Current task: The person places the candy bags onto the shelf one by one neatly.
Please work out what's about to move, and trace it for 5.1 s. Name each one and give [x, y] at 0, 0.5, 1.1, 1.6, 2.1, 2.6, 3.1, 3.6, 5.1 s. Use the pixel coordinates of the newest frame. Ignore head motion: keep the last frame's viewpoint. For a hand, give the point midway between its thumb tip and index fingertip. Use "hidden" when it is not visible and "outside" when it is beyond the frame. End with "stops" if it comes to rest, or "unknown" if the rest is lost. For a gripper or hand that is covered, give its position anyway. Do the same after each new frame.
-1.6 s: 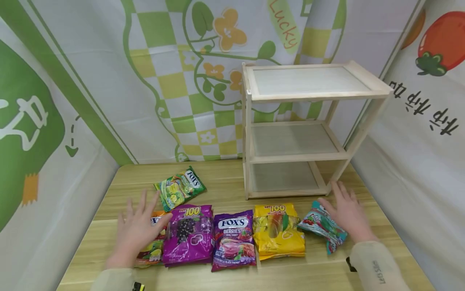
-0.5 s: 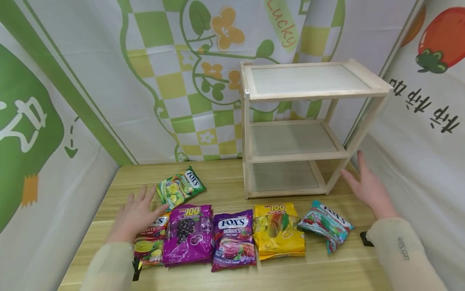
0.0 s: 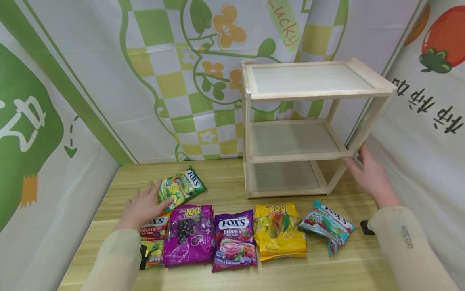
left hand: [163, 187] [169, 187] [173, 187] [174, 192] [173, 193] [175, 190] [174, 185] [171, 185] [160, 186]

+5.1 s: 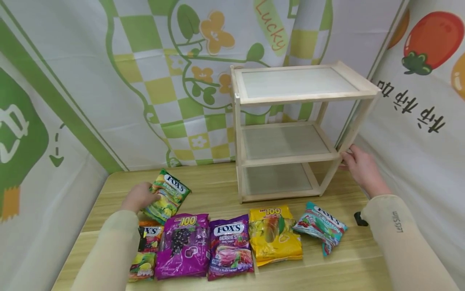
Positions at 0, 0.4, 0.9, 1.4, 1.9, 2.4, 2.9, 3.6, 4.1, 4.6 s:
green Fox's Spring Tea candy bag: [166, 197] [166, 196] [163, 193] [159, 188] [160, 188] [163, 184] [166, 183] [170, 176] [174, 170] [177, 163]
left hand: [152, 192] [153, 189] [150, 187] [144, 184] [145, 183] [147, 179] [151, 177] [154, 171] [158, 164] [160, 158]

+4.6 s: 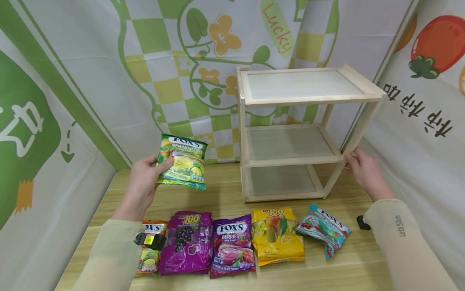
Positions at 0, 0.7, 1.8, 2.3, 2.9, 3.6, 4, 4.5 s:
green Fox's Spring Tea candy bag: [182, 162] [186, 148] [190, 135] [193, 129] [198, 122] [208, 116] [212, 112] [218, 108]
left hand: [166, 156] [170, 143] [173, 130] [174, 123] [178, 117] [186, 111] [190, 108] [196, 104]

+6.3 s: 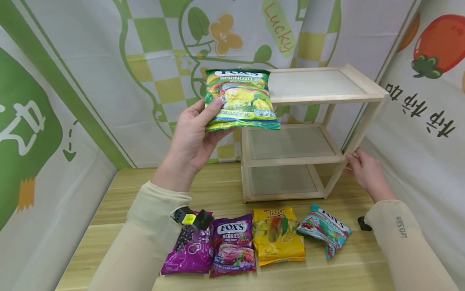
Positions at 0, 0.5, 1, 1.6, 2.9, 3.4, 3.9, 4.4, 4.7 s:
green Fox's Spring Tea candy bag: [240, 99] [242, 99] [243, 97] [243, 95] [262, 93] [264, 93] [265, 91] stops
left hand: [217, 99] [220, 97] [222, 95] [224, 93] [248, 102] [239, 97] [248, 104] [257, 106] [258, 106]

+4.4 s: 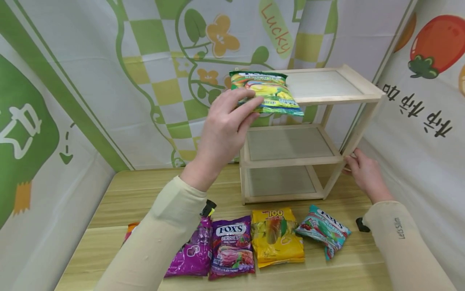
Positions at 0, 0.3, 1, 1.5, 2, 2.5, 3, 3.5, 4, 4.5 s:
green Fox's Spring Tea candy bag: [263, 92] [265, 91] [266, 88] [266, 87] [266, 86] stops
left hand: [255, 107] [255, 107] [259, 107] [259, 105] [259, 103] [256, 101] [256, 100] [256, 100] [246, 96] [231, 103]

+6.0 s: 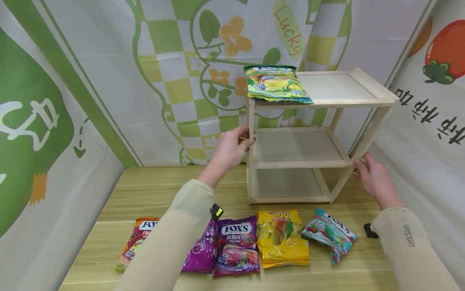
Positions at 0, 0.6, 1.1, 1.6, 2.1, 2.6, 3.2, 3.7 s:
right hand: [345, 157] [344, 157] [344, 156] [342, 165] [345, 189] [344, 205] [342, 230] [333, 238]

